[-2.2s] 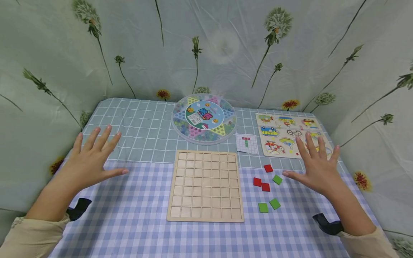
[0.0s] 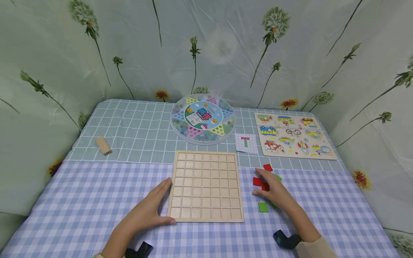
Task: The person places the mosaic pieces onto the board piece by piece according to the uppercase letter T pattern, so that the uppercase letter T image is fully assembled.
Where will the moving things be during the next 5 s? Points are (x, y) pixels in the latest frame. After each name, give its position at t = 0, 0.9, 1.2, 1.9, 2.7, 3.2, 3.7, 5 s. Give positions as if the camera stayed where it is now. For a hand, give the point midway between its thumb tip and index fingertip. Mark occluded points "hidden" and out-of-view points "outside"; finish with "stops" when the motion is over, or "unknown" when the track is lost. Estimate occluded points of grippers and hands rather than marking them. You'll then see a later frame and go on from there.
red square tile: (257, 182) (248, 170) (224, 160) (199, 163) stops
right hand: (253, 182) (243, 171) (219, 160) (194, 164) (200, 161) (242, 157) (263, 163) (264, 163)

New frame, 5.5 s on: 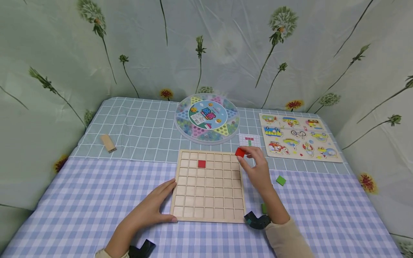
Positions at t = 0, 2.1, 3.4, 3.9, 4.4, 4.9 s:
red square tile: (240, 153) (210, 165) stops
red square tile: hidden hidden (269, 188) (269, 183) (248, 171) (222, 164)
right hand: (238, 153) (244, 166) (264, 188) (265, 185) (244, 172) (218, 165)

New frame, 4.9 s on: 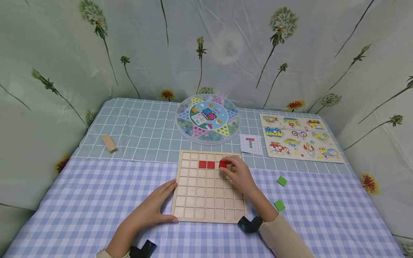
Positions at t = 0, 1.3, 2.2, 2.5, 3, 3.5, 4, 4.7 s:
green square tile: (282, 181) (282, 181) (282, 181) (282, 181) (282, 181) (282, 182) (281, 176) (236, 168)
right hand: (219, 166) (222, 162) (272, 171) (276, 175) (279, 180) (281, 183) (280, 177) (234, 169)

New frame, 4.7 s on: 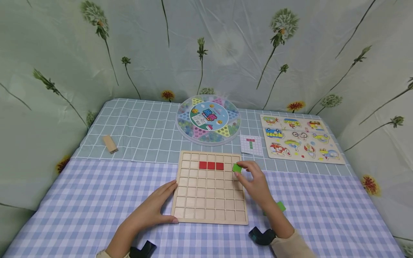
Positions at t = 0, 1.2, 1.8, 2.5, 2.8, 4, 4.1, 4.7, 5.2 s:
green square tile: (237, 168) (211, 174) stops
green square tile: (265, 213) (265, 213) (265, 213) (265, 213) (265, 213) (259, 189) (253, 185) (214, 183) (212, 183)
right hand: (234, 170) (208, 176) (242, 180) (264, 201) (262, 207) (255, 190) (249, 186) (210, 184) (209, 184)

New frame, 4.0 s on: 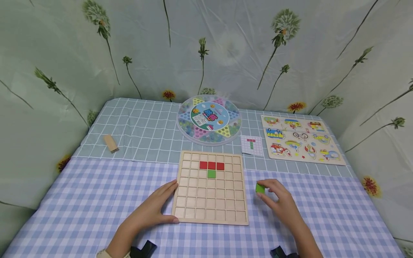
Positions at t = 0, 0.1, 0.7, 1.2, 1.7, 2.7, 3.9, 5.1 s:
green square tile: (260, 189) (254, 185) (215, 183) (213, 183) stops
right hand: (256, 191) (249, 186) (210, 185) (209, 184) (207, 185) (263, 193) (279, 209) unknown

